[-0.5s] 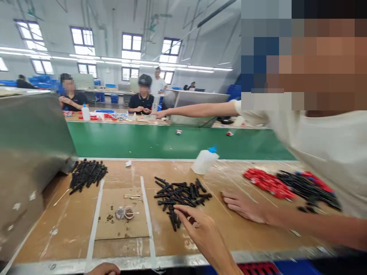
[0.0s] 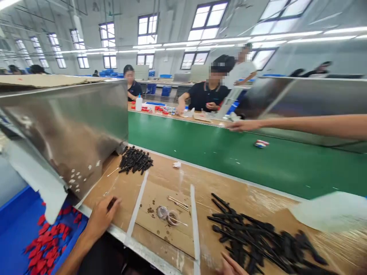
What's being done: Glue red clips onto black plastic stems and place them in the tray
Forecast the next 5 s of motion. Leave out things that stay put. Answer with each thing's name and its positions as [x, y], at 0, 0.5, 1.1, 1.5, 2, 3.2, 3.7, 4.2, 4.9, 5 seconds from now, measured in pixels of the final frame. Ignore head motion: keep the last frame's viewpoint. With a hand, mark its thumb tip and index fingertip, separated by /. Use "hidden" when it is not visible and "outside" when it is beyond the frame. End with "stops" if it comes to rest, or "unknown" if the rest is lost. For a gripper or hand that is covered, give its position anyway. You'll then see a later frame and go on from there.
wooden cotton swab: [179, 222] [179, 222] [180, 221] [183, 220] [183, 221] [173, 203] [183, 215] [179, 215] stops
wooden cotton swab: [113, 172] [114, 170] [115, 184] [129, 197] [131, 200] [138, 208] [141, 210] hidden hidden hidden
left hand: [120, 200]/[118, 207] [113, 176]/[113, 175] [113, 187]/[113, 186] [128, 201]/[128, 200] [130, 204]/[129, 204] [141, 210]/[143, 210] [145, 214]/[147, 208] [133, 215]/[134, 211] [150, 268]/outside outside

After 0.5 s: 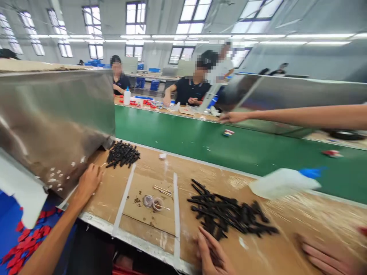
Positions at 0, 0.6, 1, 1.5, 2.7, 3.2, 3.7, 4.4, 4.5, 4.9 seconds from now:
wooden cotton swab: [164, 208] [164, 206] [167, 205] [167, 206] [158, 191] [167, 200] [164, 201] stops
wooden cotton swab: [103, 165] [104, 178] [118, 190] [119, 192] [126, 199] [129, 200] hidden hidden hidden hidden
black plastic stem: hidden hidden hidden hidden hidden hidden hidden hidden [232, 222] [171, 252]
left hand: [102, 171]/[101, 170] [102, 181]/[101, 180] [117, 193]/[116, 193] [118, 196]/[118, 196] [128, 200]/[131, 200] [132, 203]/[134, 198] [121, 205]/[122, 202] [136, 249]/[138, 258] [151, 255]/[156, 265] [167, 244]/[179, 248]

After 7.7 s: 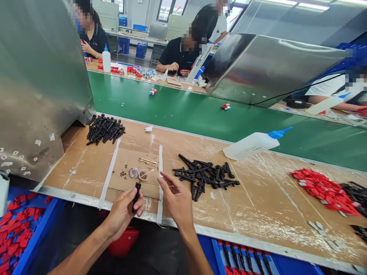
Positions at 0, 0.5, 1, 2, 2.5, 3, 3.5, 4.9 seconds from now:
wooden cotton swab: [149, 172] [148, 175] [149, 175] [152, 173] [152, 179] [146, 183] [145, 183] [145, 173]
black plastic stem: [136, 196] [133, 189] [134, 189] [134, 188] [134, 188] [134, 188] [134, 188] [129, 190]
left hand: [137, 187]/[142, 196] [133, 183]/[138, 191] [135, 183]/[139, 191] [134, 183]/[138, 190] [135, 182]/[140, 189] [136, 181]/[139, 190] [135, 182]/[139, 190] [130, 185]/[135, 192]
right hand: [161, 180]/[160, 174] [146, 175]/[143, 172] [148, 175]/[145, 173] [156, 173]/[154, 170] [157, 180]/[154, 175] [149, 184]/[145, 179] [149, 185]/[144, 180] [145, 175]/[141, 173]

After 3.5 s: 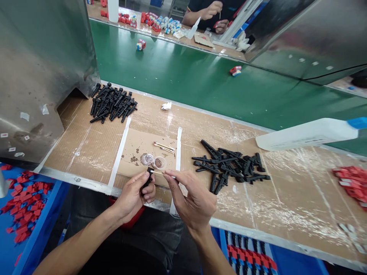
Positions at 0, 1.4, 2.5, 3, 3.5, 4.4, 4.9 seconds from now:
wooden cotton swab: [161, 173] [161, 161] [163, 160] [165, 159] [166, 160] [158, 170] [158, 169]
left hand: [149, 171]/[154, 181] [142, 174]/[148, 183] [146, 174]/[152, 183] stops
right hand: [168, 177]/[164, 173] [162, 164]/[158, 162] [165, 163]/[160, 162] [167, 163]/[163, 160] [172, 164]/[167, 160] [163, 173]/[159, 170] [164, 174]/[158, 172]

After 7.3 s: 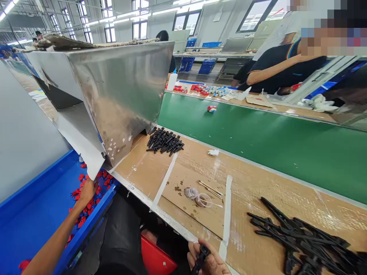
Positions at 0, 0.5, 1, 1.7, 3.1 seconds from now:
black plastic stem: hidden hidden [176, 256] [210, 243] [217, 259]
red and blue plastic clip: hidden hidden [111, 203] [192, 223] [239, 263]

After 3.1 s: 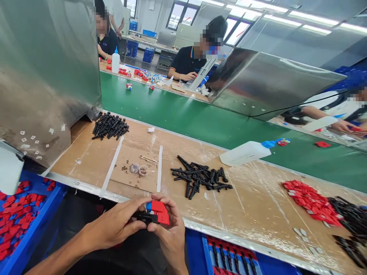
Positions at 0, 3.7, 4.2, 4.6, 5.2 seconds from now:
black plastic stem: hidden [164, 206] [131, 182] stops
left hand: [142, 223]/[153, 199] [159, 206]/[161, 202] [131, 177]/[137, 186] [132, 176]/[137, 183] [133, 175]/[138, 182]
right hand: [149, 227]/[159, 203] [170, 218]/[159, 217] [154, 171]/[153, 168] [149, 167]/[146, 165] [156, 173]/[156, 171]

